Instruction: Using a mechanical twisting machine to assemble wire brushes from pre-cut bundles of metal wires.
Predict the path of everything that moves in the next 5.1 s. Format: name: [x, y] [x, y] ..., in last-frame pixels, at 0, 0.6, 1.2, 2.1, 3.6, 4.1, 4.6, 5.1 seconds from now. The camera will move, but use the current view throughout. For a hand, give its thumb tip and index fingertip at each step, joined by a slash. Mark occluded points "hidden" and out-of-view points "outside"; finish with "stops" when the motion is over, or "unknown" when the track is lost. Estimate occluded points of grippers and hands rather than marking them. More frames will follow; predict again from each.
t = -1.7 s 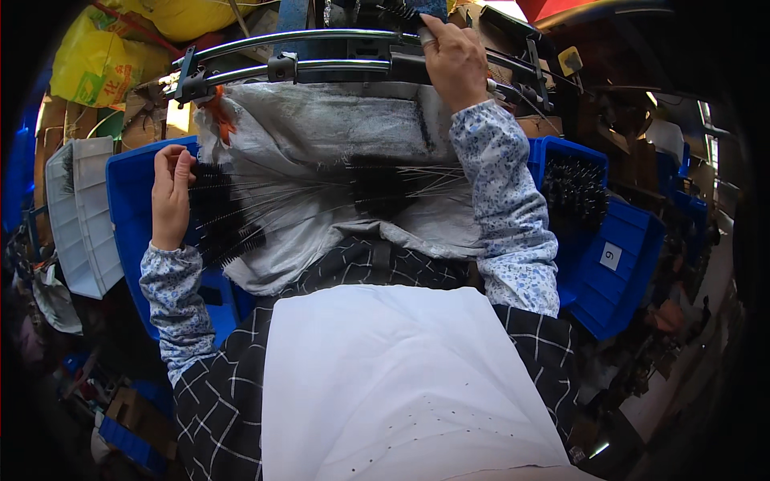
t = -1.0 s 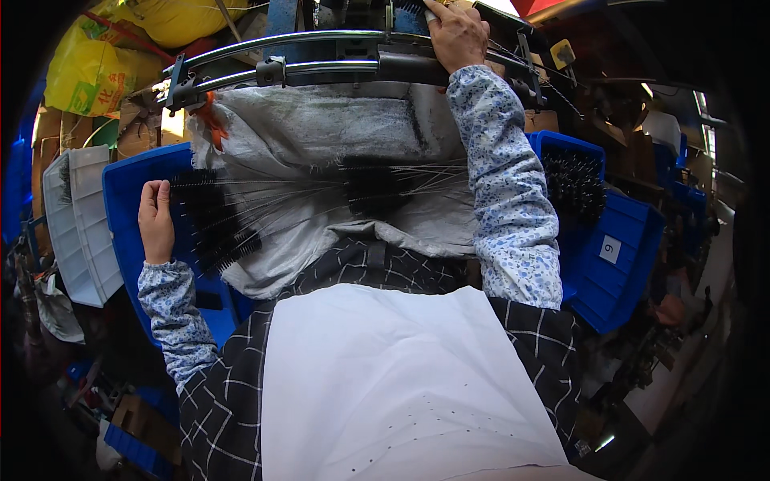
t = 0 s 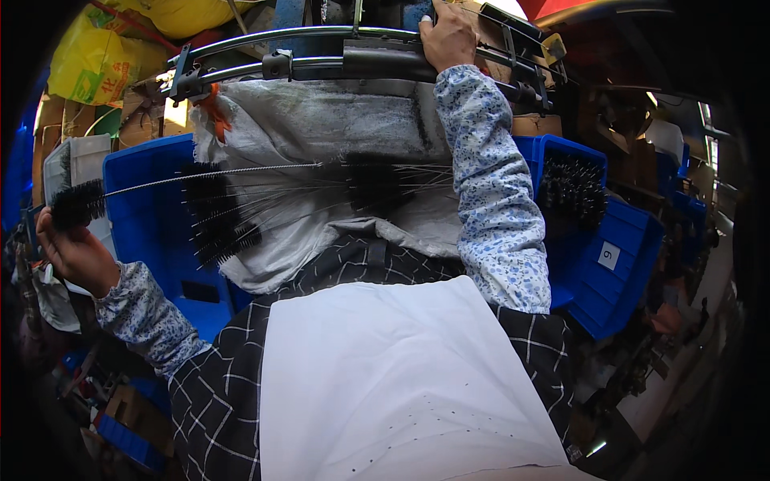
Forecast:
black bristle wire brush: [102, 197] [112, 185] [175, 105] [431, 11] hidden hidden [440, 2] [460, 47]
black bristle wire brush: hidden hidden hidden [242, 240] [142, 260] [143, 252] [179, 214] [238, 153]
machine sliding carriage with black grip: [387, 63] [349, 62] [426, 66] [426, 66] [400, 62] [345, 62] [420, 67] [420, 67]
left hand: [64, 213]/[48, 207] [71, 200]/[58, 194] [92, 139]/[103, 115] [236, 254]/[235, 256] [84, 287]/[85, 265] [87, 272]/[85, 252] [103, 240]/[110, 226] [153, 159]/[166, 145]
right hand: [427, 16]/outside [393, 12]/outside [494, 17]/[493, 10] [446, 15]/[450, 4] [438, 22]/[450, 5] [391, 8]/outside [452, 19]/[461, 8] [520, 76]/[510, 63]

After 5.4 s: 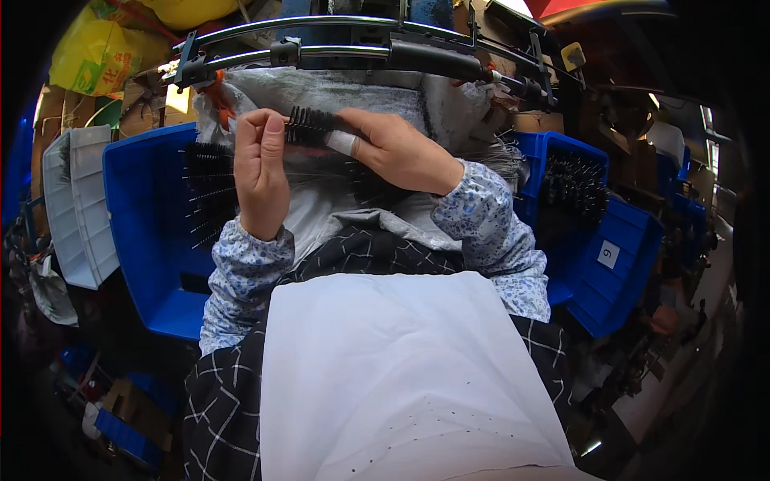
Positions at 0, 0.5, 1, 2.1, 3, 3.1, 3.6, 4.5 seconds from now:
black bristle wire brush: [327, 127] [440, 3] [438, 1] hidden [471, 0] [473, 1] hidden hidden
black bristle wire brush: hidden [222, 193] [222, 195] [112, 235] [187, 144] [193, 141] [353, 66] [444, 1]
machine sliding carriage with black grip: [433, 61] [433, 61] [433, 61] [380, 49] [438, 61] stops
left hand: [271, 124]/[283, 119] [192, 189]/[189, 201] [156, 189]/[160, 197] [69, 257]/[60, 251] [102, 161]/[108, 147] [108, 155]/[115, 142] [223, 129]/[234, 123] [149, 196]/[155, 198]
right hand: [340, 142]/[335, 126] [447, 7]/[450, 0] [448, 6]/outside [417, 6]/outside [502, 14]/[501, 10] [506, 18]/[504, 14] [380, 77]/[380, 58] [450, 7]/outside

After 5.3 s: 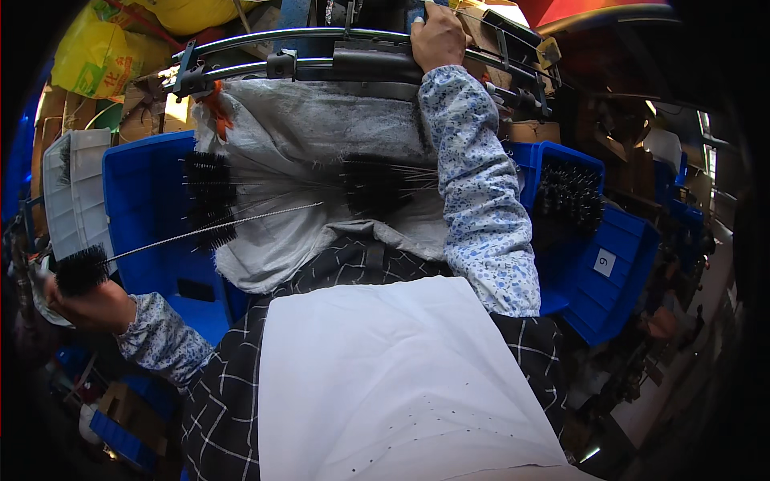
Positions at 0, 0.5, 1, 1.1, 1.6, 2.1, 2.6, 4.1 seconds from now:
black bristle wire brush: [103, 262] [114, 246] [164, 173] [190, 159] [361, 71] [430, 13] [441, 9] [450, 3]
black bristle wire brush: hidden hidden hidden hidden hidden [214, 189] [153, 185] [118, 197]
machine sliding carriage with black grip: [379, 64] [367, 65] [425, 73] stops
left hand: [69, 259]/[49, 274] [81, 237]/[60, 248] [88, 191]/[92, 175] [105, 172]/[112, 153] [208, 134]/[216, 127] [183, 177]/[185, 184] [99, 191]/[105, 182] [71, 215]/[65, 205]
right hand: [419, 18]/[431, 2] [409, 18]/[419, 1] [488, 19]/[490, 12] [502, 31]/[499, 25] [388, 81]/[390, 60] [442, 18]/[443, 9] [452, 25]/[459, 0] [467, 18]/[475, 9]

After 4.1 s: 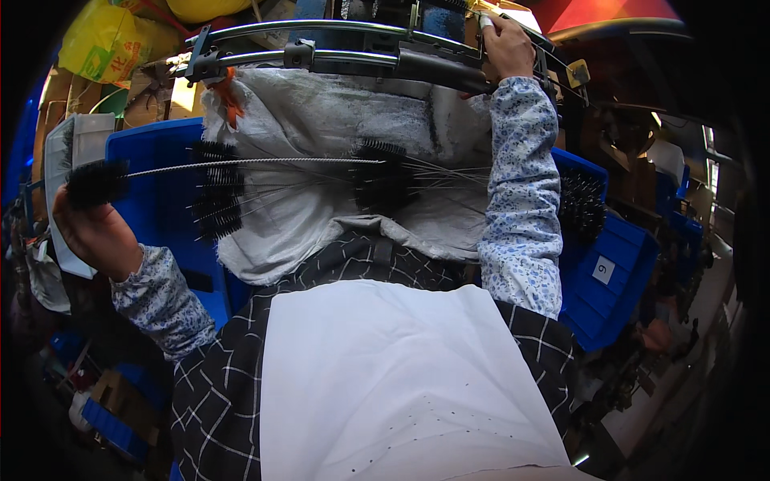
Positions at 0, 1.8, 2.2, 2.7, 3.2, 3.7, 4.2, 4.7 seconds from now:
black bristle wire brush: [123, 177] [463, 14] [469, 13] [475, 12] [481, 11] hidden hidden hidden
black bristle wire brush: hidden [180, 174] [96, 207] [121, 192] [133, 164] [318, 104] [454, 12] hidden
black bristle wire brush: hidden hidden hidden hidden hidden hidden [224, 169] [207, 165]
machine sliding carriage with black grip: [440, 67] [440, 67] [416, 60] [365, 58] [445, 70] stops
left hand: [72, 193]/[67, 182] [130, 169]/[136, 167] [61, 213]/[48, 216] [81, 188]/[68, 192] [87, 177]/[79, 169] [233, 85]/[247, 80] [190, 160]/[190, 165] [162, 154]/[167, 157]
right hand: [487, 22]/[496, 14] [470, 27]/[483, 5] [452, 23]/[466, 6] [411, 11]/outside [500, 18]/[507, 10] [449, 106]/[434, 84] [464, 24]/[472, 9] [463, 12]/[454, 0]

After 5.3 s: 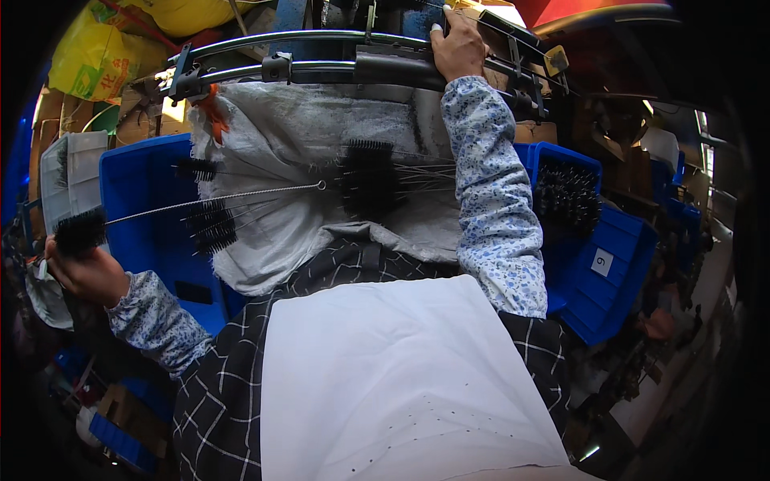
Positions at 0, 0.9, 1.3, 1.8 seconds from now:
black bristle wire brush: [102, 225] [110, 202] [175, 145] [315, 127]
machine sliding carriage with black grip: [399, 67] [395, 66] [421, 75] [421, 75]
left hand: [69, 234]/[55, 235] [72, 209]/[59, 206] [102, 152]/[108, 133] [262, 121]/[274, 114]
right hand: [434, 24]/[447, 8] [435, 25]/[448, 6] [483, 22]/[485, 14] [336, 135]/[331, 119]

